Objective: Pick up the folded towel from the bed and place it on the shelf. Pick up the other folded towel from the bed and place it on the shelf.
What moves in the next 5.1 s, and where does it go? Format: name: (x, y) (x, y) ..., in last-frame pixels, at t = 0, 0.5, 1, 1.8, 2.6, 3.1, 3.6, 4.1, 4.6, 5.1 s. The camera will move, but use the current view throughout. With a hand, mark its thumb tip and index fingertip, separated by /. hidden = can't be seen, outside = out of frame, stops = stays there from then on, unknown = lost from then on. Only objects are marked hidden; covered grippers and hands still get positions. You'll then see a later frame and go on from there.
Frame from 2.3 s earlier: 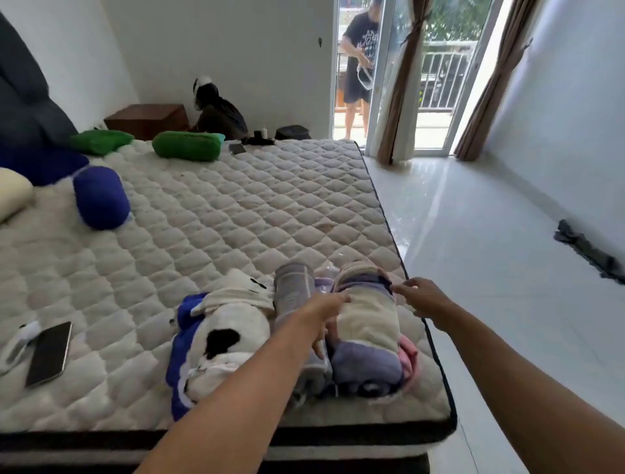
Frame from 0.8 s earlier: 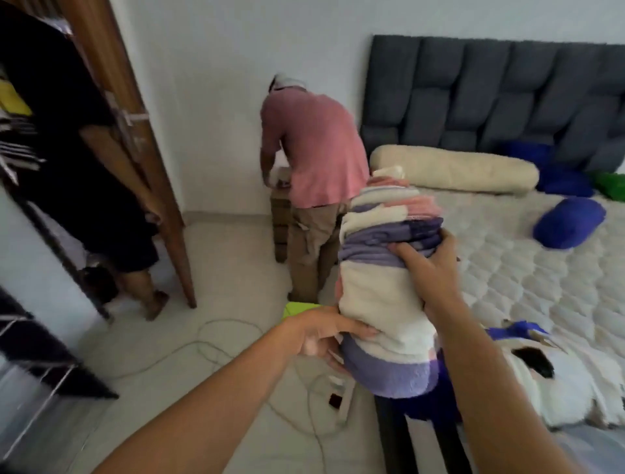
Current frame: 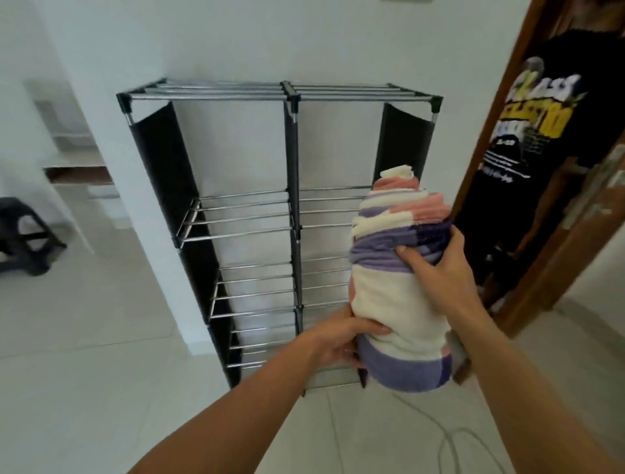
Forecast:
purple and cream striped towel: (400, 283) (384, 202) (381, 194) (374, 188) hidden hidden hidden hidden hidden hidden
left hand: (390, 334)/(381, 308) (379, 221)/(373, 219) (378, 198)/(376, 197) (370, 206)/(365, 204) outside unknown
right hand: (403, 242)/(437, 216) (380, 168)/(402, 158) (376, 167)/(389, 161) (383, 179)/(388, 172) unknown

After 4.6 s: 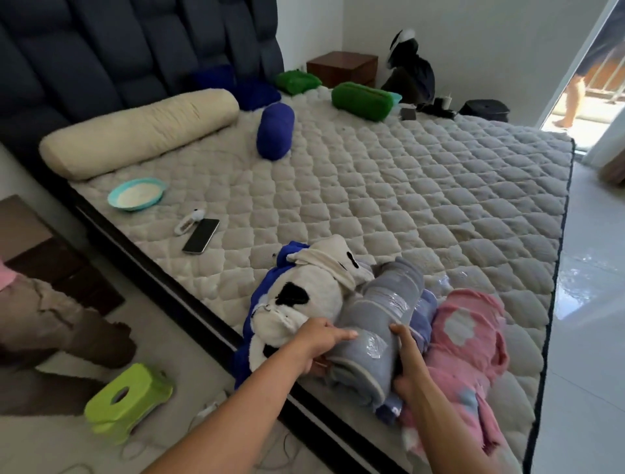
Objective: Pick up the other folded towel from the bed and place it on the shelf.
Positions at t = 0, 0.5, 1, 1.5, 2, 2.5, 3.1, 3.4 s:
gray towel with white lines: (376, 327) (257, 353) outside hidden hidden hidden hidden hidden
left hand: (358, 331)/(342, 336) (183, 414)/(184, 387) outside unknown
right hand: (381, 326)/(368, 331) (258, 352)/(255, 346) outside unknown

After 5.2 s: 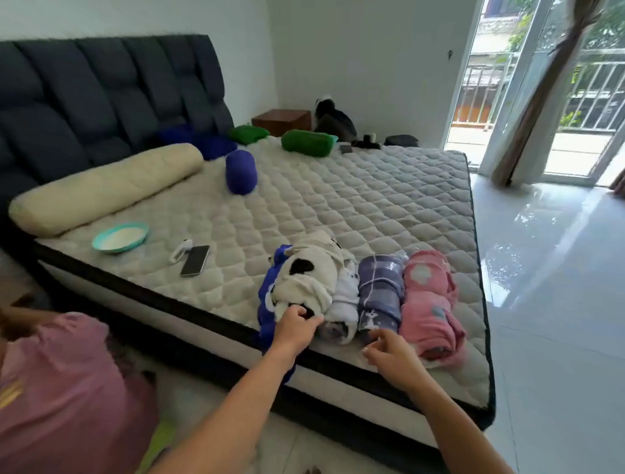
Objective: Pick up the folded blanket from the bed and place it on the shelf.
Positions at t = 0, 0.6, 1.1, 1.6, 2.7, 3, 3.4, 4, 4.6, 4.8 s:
white blanket with black patches: (308, 274) (308, 274) (310, 272) (290, 259) hidden hidden hidden hidden hidden hidden
left hand: (323, 314)/(313, 316) (295, 270)/(293, 300) (297, 274)/(299, 284) (276, 267)/(264, 270) unknown
right hand: (363, 352)/(365, 339) (327, 268)/(333, 284) (312, 256)/(321, 268) (297, 247)/(298, 261) unknown

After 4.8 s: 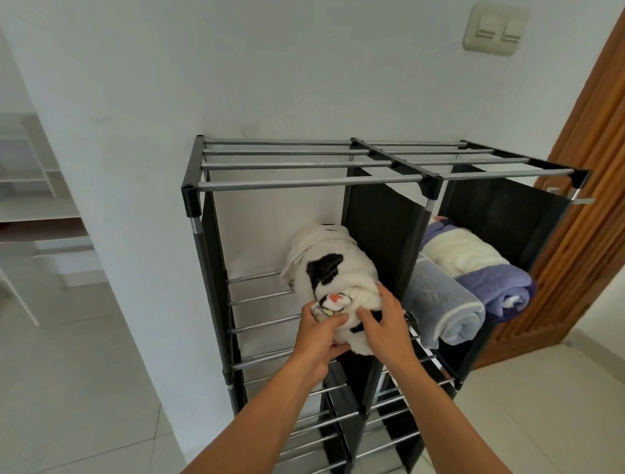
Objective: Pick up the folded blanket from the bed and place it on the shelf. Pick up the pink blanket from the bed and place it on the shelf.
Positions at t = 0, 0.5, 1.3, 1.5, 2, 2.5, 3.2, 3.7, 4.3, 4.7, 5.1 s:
white blanket with black patches: (332, 279) (341, 291) stops
pink blanket: hidden hidden hidden hidden hidden hidden hidden hidden hidden outside (335, 405)
left hand: (347, 316)/(333, 298) (430, 456)/(417, 438) unknown
right hand: (359, 309)/(370, 281) (448, 445)/(469, 436) unknown

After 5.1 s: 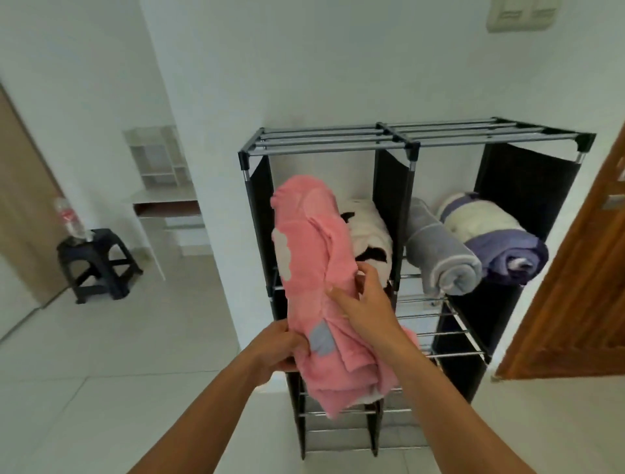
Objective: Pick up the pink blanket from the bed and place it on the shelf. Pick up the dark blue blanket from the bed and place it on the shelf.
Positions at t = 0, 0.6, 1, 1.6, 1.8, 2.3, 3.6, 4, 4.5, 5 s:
pink blanket: (322, 293) (307, 277) (303, 276) (297, 252) (300, 263) stops
left hand: (303, 356)/(318, 340) (287, 284)/(295, 287) (288, 289)/(303, 301) (291, 260)/(299, 266) (290, 278)/(297, 287) (389, 396)/(391, 397) unknown
right hand: (326, 285)/(349, 258) (309, 258)/(323, 242) (309, 284)/(321, 287) (307, 266)/(319, 254) (310, 288)/(319, 276) (464, 406)/(475, 402) unknown

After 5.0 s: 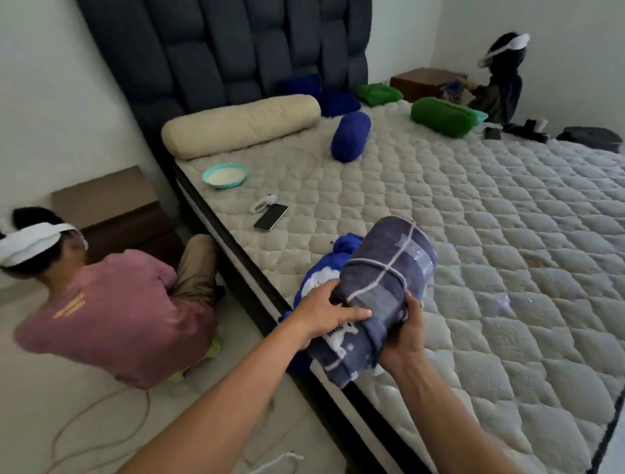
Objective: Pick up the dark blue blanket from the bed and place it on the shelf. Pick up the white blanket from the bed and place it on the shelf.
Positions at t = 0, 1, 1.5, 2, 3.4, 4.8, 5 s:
dark blue plaid blanket: (376, 293) outside outside outside outside hidden hidden
left hand: (374, 314)/(355, 291) outside outside outside outside (378, 287)/(371, 291) (391, 294)/(371, 299)
right hand: (397, 288)/(370, 291) outside outside outside outside (424, 311)/(420, 315) (411, 296)/(408, 308)

